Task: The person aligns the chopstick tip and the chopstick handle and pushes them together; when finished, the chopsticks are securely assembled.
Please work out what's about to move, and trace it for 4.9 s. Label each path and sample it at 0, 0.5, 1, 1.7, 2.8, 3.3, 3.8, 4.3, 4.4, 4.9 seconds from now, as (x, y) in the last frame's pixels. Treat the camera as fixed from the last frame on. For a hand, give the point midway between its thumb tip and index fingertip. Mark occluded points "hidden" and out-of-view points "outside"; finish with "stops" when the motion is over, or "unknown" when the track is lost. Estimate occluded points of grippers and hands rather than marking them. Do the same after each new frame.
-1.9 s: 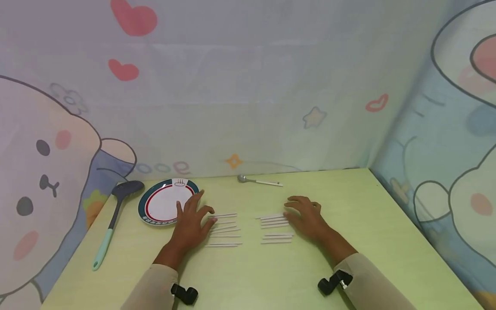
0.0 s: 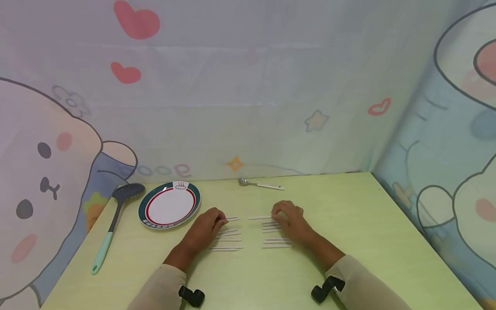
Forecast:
white chopstick tip: (230, 220) (234, 221) (236, 222) (241, 223) (236, 219) (238, 224) stops
left hand: (225, 217) (228, 219) (229, 219) (237, 221) (232, 217) (234, 221) (232, 220) (227, 224) stops
right hand: (270, 213) (268, 214) (267, 215) (261, 218) (266, 212) (267, 214) (272, 213) (280, 215) stops

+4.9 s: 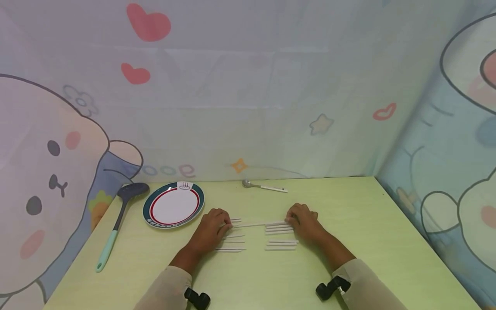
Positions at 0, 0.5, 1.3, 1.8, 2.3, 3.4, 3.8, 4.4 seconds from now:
white chopstick tip: (231, 226) (238, 225) (243, 227) (244, 228) (246, 229) (245, 224) (241, 224) (241, 227)
white chopstick handle: (277, 223) (268, 223) stops
left hand: (230, 222) (234, 221) (240, 223) (240, 224) (243, 226) (243, 221) (236, 222) (236, 223)
right hand: (283, 215) (276, 216) (271, 218) (270, 219) (263, 223) (267, 219) (274, 215) (276, 219)

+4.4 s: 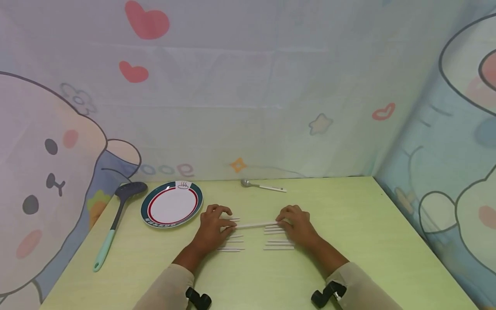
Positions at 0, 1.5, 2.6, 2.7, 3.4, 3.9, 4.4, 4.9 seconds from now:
white chopstick tip: (234, 237) (234, 237) (238, 229) (239, 228) (242, 228) stops
white chopstick handle: (275, 228) (275, 228) (274, 225) (271, 224) (267, 225) stops
right hand: (274, 219) (286, 219) (281, 216) (278, 217) (273, 220) stops

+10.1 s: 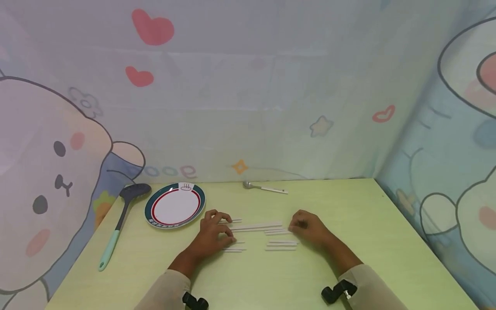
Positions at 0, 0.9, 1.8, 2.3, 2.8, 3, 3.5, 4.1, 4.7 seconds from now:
white chopstick tip: (236, 243) (236, 241) (240, 231) (245, 231) (246, 233) (246, 234) (247, 237) (248, 231) (244, 230)
white chopstick handle: (279, 233) (277, 233) (270, 228) (269, 228) (268, 230) (267, 231) (265, 236) (266, 228) (268, 227)
left hand: (233, 234) (232, 235) (235, 225) (240, 228) (242, 229) (243, 230) (245, 233) (245, 226) (241, 227)
right hand: (285, 224) (284, 226) (276, 222) (275, 224) (274, 225) (274, 226) (267, 230) (268, 223) (273, 223)

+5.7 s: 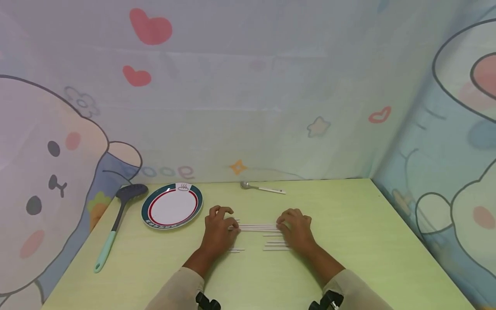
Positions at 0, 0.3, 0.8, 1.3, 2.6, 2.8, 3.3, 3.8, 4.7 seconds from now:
white chopstick tip: (236, 250) (236, 250) (236, 250) (236, 246) (244, 234) (245, 235) stops
white chopstick handle: (277, 242) (277, 242) (277, 242) (277, 242) (262, 234) stops
left hand: (238, 223) (236, 229) (235, 241) (233, 238) (241, 230) (243, 230) (243, 233) stops
right hand: (273, 221) (272, 227) (273, 231) (273, 229) (259, 230) stops

